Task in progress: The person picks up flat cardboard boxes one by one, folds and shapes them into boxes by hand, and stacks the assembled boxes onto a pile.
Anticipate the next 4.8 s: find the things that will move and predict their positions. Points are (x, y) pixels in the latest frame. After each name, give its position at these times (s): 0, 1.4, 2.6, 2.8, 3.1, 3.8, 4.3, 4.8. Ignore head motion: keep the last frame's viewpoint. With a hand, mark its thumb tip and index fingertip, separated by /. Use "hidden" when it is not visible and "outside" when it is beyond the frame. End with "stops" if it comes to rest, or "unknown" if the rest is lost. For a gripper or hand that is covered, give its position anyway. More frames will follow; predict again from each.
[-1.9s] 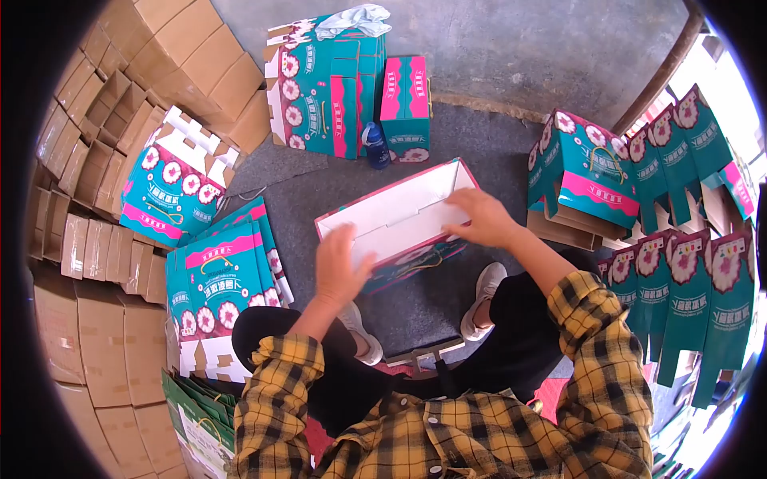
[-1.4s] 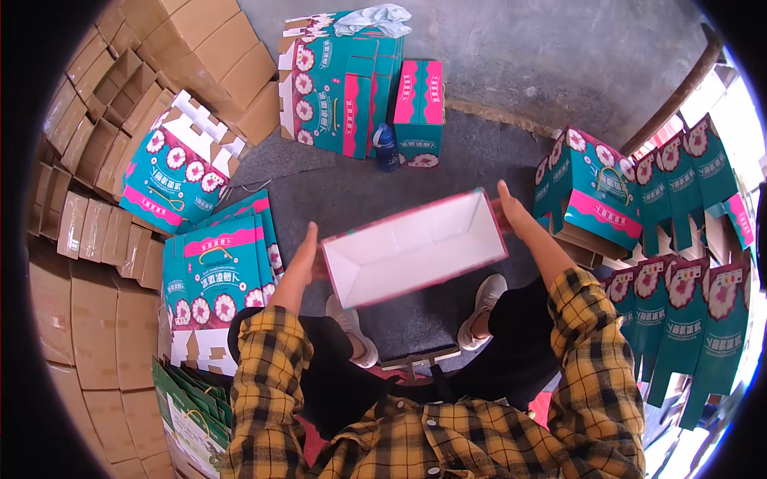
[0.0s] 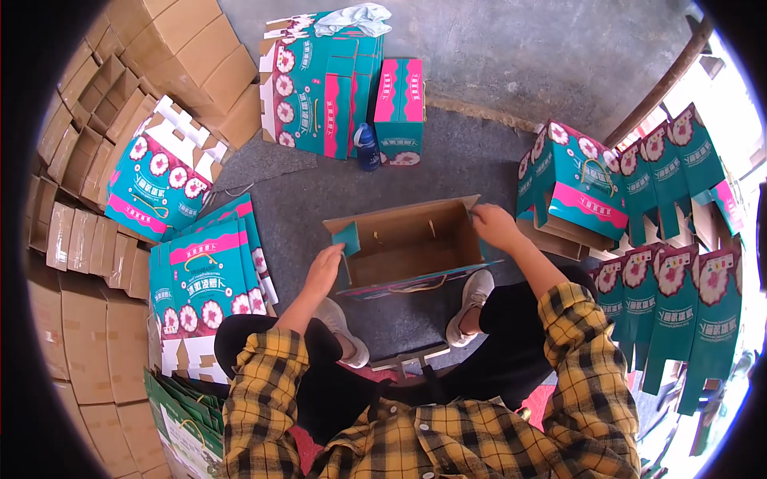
teal and pink cardboard gift box: (411, 248) (405, 253) (409, 256) (408, 253) (413, 248) (579, 181) (597, 170) (599, 166)
left hand: (340, 247)/(340, 242) (351, 252)/(343, 248) (359, 276)/(333, 252) (355, 276)/(335, 257) (366, 273)/(350, 255) (535, 190)/(526, 167) (572, 190)/(566, 170) (468, 226)/(471, 207)
right hand: (474, 214)/(470, 211) (461, 241)/(449, 201) (464, 257)/(482, 232) (464, 256)/(481, 227) (472, 249)/(489, 223) (609, 227)/(627, 223) (629, 209)/(641, 215) (627, 233)/(642, 227)

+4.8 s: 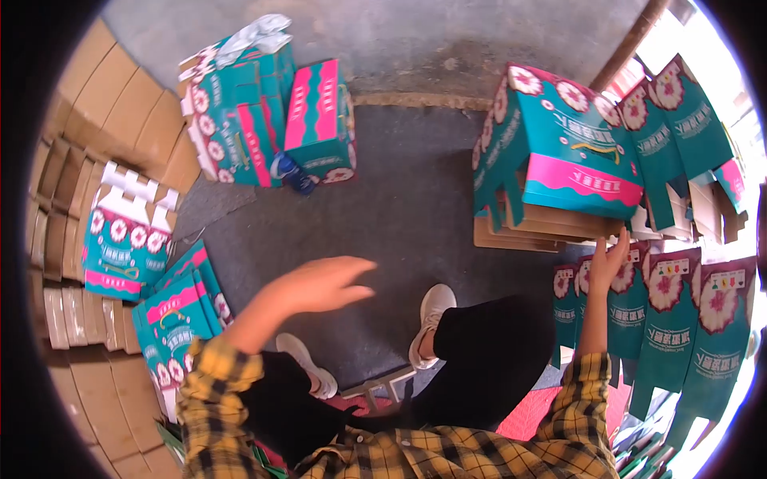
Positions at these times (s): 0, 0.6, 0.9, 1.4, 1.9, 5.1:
teal and pink cardboard gift box: (180, 346) (180, 346) (186, 350) (185, 352) (174, 342) (289, 273)
left hand: (363, 286)/(370, 256) (222, 380)/(227, 382) (238, 391)/(242, 392) (231, 386)/(236, 388) (204, 363)/(207, 361) unknown
right hand: (605, 234)/(624, 224) (343, 336)/(325, 305) (340, 328)/(333, 306) (352, 322)/(349, 302) (356, 324)/(352, 304) (302, 301)/(321, 297)

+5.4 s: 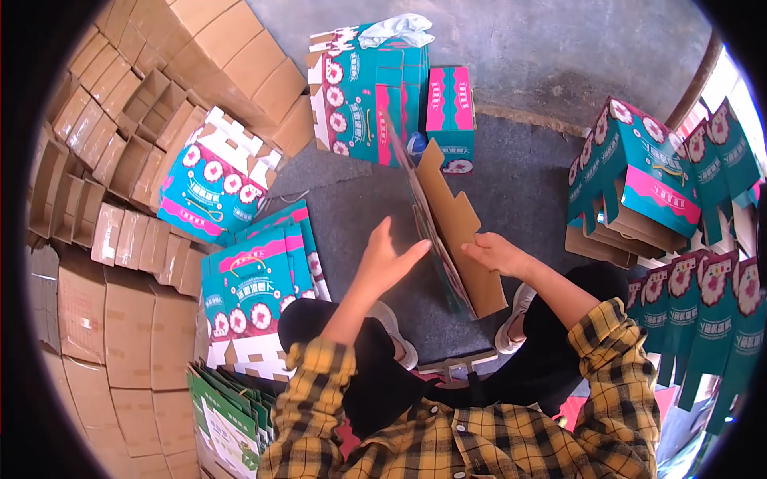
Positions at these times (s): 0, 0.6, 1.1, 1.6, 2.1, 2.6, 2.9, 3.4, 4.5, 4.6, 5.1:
teal and pink cardboard gift box: (446, 228) (433, 231) (436, 248) (459, 265) (475, 222) (472, 238) (469, 231) (466, 227) (466, 208) stops
left hand: (425, 241)/(386, 215) (409, 225)/(390, 194) (367, 215)/(332, 178) (428, 269)/(432, 261) (456, 239)/(453, 229) (440, 269)/(432, 244) (424, 300)/(427, 262) (444, 304)/(453, 263) (437, 273)/(431, 249) (447, 269)/(439, 245) (480, 273)/(473, 249)
right hand: (463, 246)/(473, 256) (462, 249)/(456, 244) (478, 253)/(468, 243) (519, 227)/(520, 219) (529, 171)/(538, 149) (493, 229)/(489, 230) (501, 194)/(497, 194) (493, 186)/(492, 194) (500, 183)/(499, 187) (501, 184)/(499, 185) (500, 185)/(498, 180)

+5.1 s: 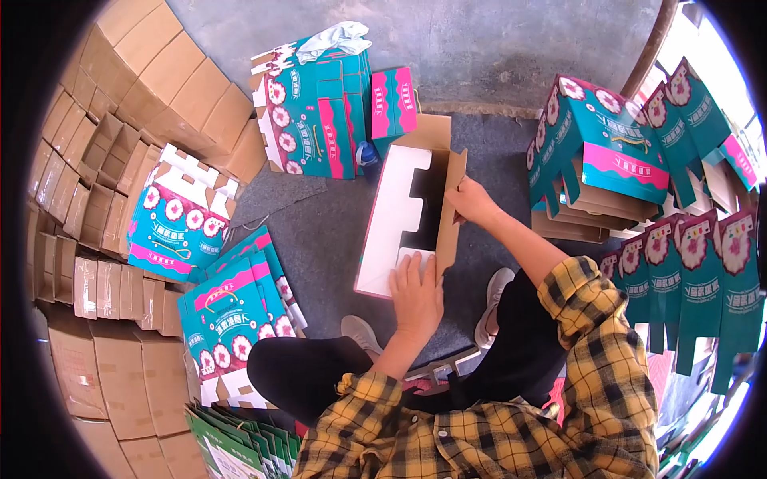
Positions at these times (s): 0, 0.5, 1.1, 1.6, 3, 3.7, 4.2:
teal and pink cardboard gift box: (411, 216) (407, 239) (399, 240) (400, 239) (407, 259) (375, 208) (418, 267)
left hand: (439, 279)/(427, 256) (368, 305)/(379, 287) (367, 271)/(341, 250) (392, 282)/(376, 255) (304, 260)/(330, 266) (289, 266)/(312, 256) (335, 270)/(344, 265)
right hand: (447, 186)/(446, 181) (471, 175)/(468, 198) (456, 204)/(457, 182) (447, 244)/(433, 214) (478, 175)/(475, 201) (496, 163)/(478, 178) (473, 208)/(478, 222)

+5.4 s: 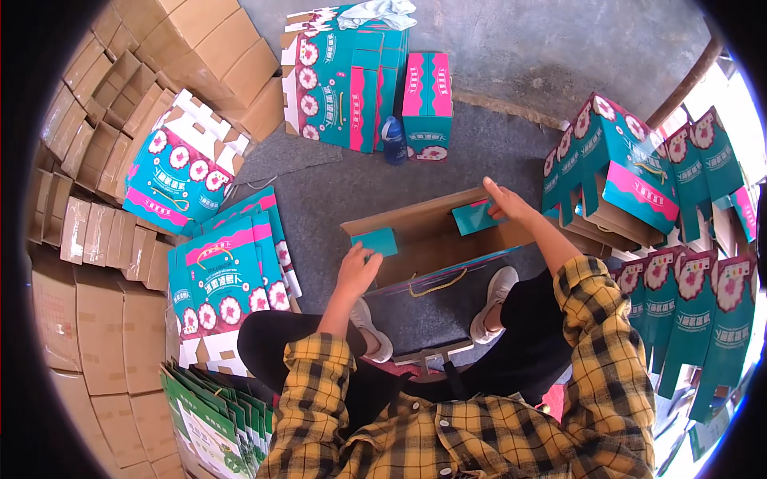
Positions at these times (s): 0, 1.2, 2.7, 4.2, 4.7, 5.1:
teal and pink cardboard gift box: (434, 242) (435, 245) (430, 247) (434, 247) (436, 247) (459, 221)
left hand: (377, 253)/(371, 250) (363, 256)/(362, 248) (348, 233)/(363, 243) (383, 274)/(359, 256) (386, 269)/(370, 263) (398, 248)/(378, 230)
right hand: (486, 176)/(487, 191) (471, 193)/(471, 189) (470, 242)/(464, 206) (487, 240)/(497, 242) (484, 250)/(502, 231) (526, 215)/(546, 196)

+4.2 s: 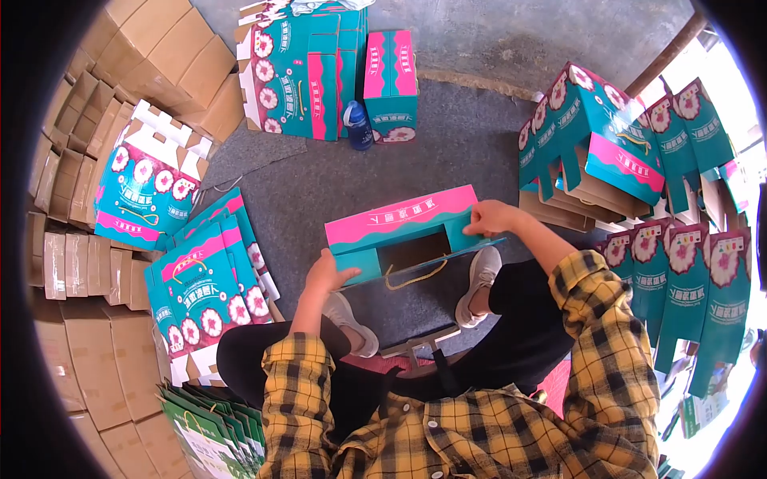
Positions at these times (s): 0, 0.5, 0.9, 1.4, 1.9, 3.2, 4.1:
teal and pink cardboard gift box: (407, 237) (410, 236) (430, 208) (620, 120) (642, 116) (632, 110) (632, 110)
teal and pink cardboard gift box: (200, 297) (200, 297) (200, 297) (200, 297) (200, 297) (200, 297) (211, 308)
left hand: (357, 270)/(330, 254) (360, 265)/(342, 260) (368, 244)/(345, 227) (559, 140)/(552, 94) (607, 135)/(603, 91) (215, 330)/(206, 331) (251, 342)/(254, 348)
right hand: (464, 225)/(475, 226) (462, 234)/(480, 212) (504, 197)/(525, 174) (656, 184)/(670, 183) (667, 176)/(680, 181) (477, 244)/(462, 213) (447, 234)/(441, 215)

